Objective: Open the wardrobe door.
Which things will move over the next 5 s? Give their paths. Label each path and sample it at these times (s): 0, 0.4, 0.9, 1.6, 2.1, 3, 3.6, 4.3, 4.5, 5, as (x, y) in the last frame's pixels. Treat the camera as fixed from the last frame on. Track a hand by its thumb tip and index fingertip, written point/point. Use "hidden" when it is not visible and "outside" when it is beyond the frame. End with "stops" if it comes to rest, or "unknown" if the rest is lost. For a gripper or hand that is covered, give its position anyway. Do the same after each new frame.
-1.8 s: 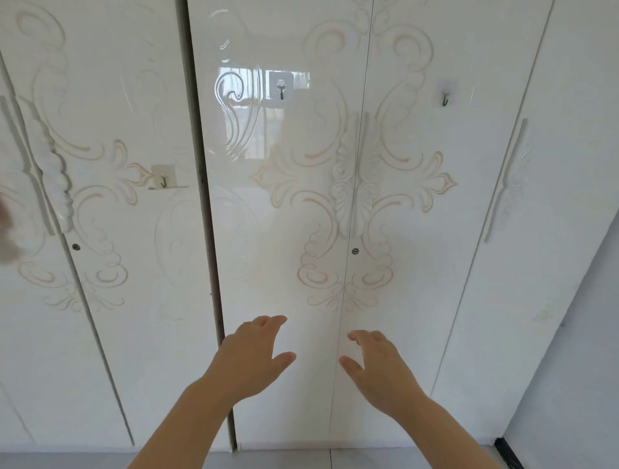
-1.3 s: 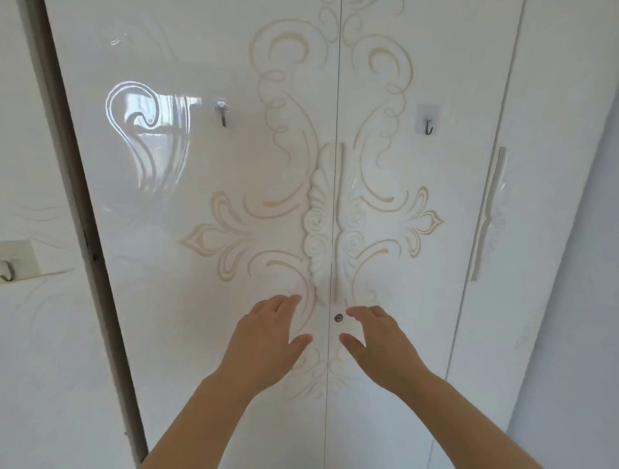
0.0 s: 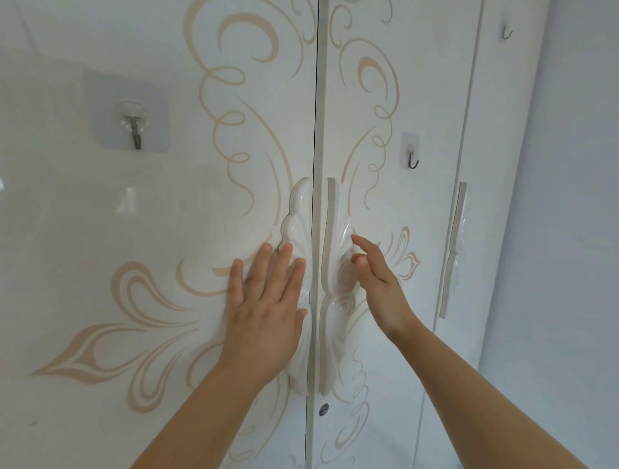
white wardrobe door with keyhole: (392, 261) (411, 283) (490, 263) (584, 243) (574, 240) (475, 242) stops
white wardrobe door without keyhole: (145, 290) (145, 290) (145, 290) (145, 290) (145, 290) (145, 290) (145, 290) (136, 332) (166, 341) (157, 412)
left hand: (297, 305)/(292, 261) (404, 302)/(370, 246) (537, 331)/(528, 268) outside outside/(597, 222) (573, 269)/(555, 231) (370, 299)/(346, 266) (341, 282)/(299, 249) (371, 288)/(330, 259) (483, 414)/(462, 371)
right hand: (356, 252)/(349, 234) (454, 261)/(411, 251) outside/(611, 187) outside outside outside/(616, 213) (408, 295)/(401, 267) (328, 267)/(320, 235) (327, 259)/(347, 215) (379, 352)/(340, 217)

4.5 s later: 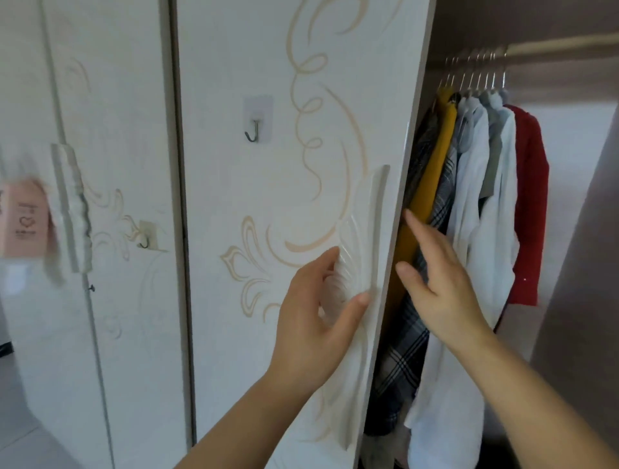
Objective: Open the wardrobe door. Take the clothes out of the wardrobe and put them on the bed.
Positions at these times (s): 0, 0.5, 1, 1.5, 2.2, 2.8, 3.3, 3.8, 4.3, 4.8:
white wardrobe door without keyhole: (280, 271) (204, 287) (64, 254) (63, 236) (69, 243) (93, 267) stops
dark grey T-shirt on a hanger: (424, 150) (424, 150) (424, 150) (424, 150) (424, 150) (424, 150) (424, 150) (424, 150) (423, 200) (420, 180)
left hand: (375, 294)/(343, 244) (229, 384)/(142, 259) outside outside outside (194, 277)/(175, 221) (344, 266)/(332, 220) (371, 219)/(360, 190) (406, 175)/(401, 146) (422, 134)/(413, 104)
right hand: (392, 259)/(405, 210) (204, 270)/(227, 177) outside outside outside (255, 252)/(263, 193) (399, 232)/(403, 184) (393, 158)/(392, 127) (503, 161)/(506, 130) (464, 110)/(470, 85)

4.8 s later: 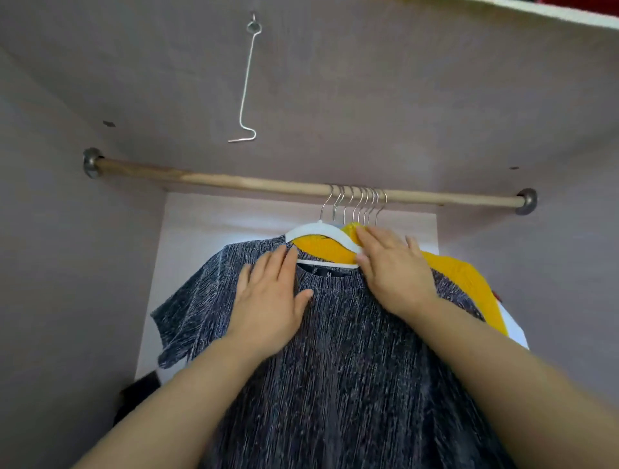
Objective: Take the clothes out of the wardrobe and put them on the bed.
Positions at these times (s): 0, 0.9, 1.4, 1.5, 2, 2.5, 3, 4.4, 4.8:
dark grey T-shirt on a hanger: (334, 377) (309, 381) outside hidden hidden hidden hidden hidden hidden
left hand: (309, 281)/(291, 237) (269, 248)/(255, 208) (253, 384)/(244, 324) (254, 450)/(243, 366) unknown
right hand: (356, 251)/(355, 222) (326, 223)/(324, 204) (367, 376)/(360, 328) (396, 440)/(386, 374) unknown

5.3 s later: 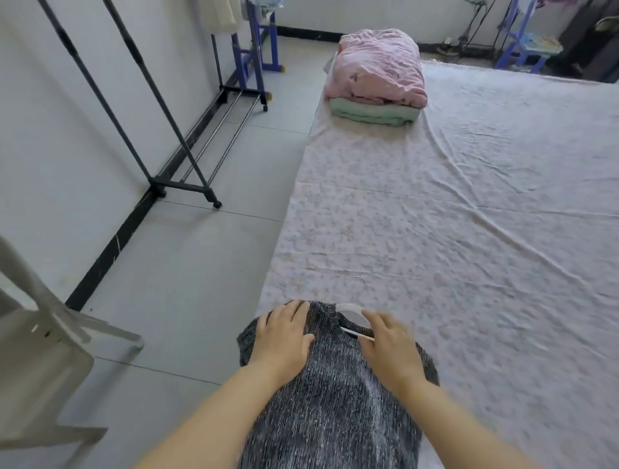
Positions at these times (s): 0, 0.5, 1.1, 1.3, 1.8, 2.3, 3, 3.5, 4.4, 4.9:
dark grey T-shirt on a hanger: (334, 406) (294, 398) stops
left hand: (311, 327)/(304, 294) (197, 341)/(185, 302) unknown
right hand: (359, 329)/(361, 305) (259, 330)/(260, 288) unknown

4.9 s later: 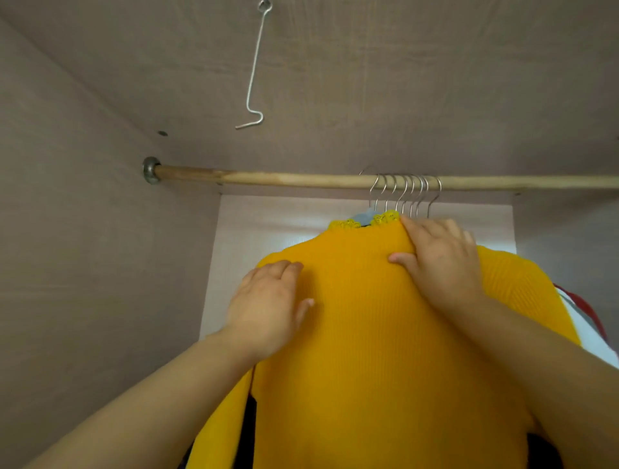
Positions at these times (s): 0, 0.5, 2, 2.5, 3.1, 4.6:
yellow sweater on a hanger: (387, 367) (273, 432) hidden hidden hidden hidden
left hand: (316, 290)/(304, 249) (198, 314)/(173, 261) unknown
right hand: (387, 254)/(404, 214) (280, 297)/(298, 243) unknown

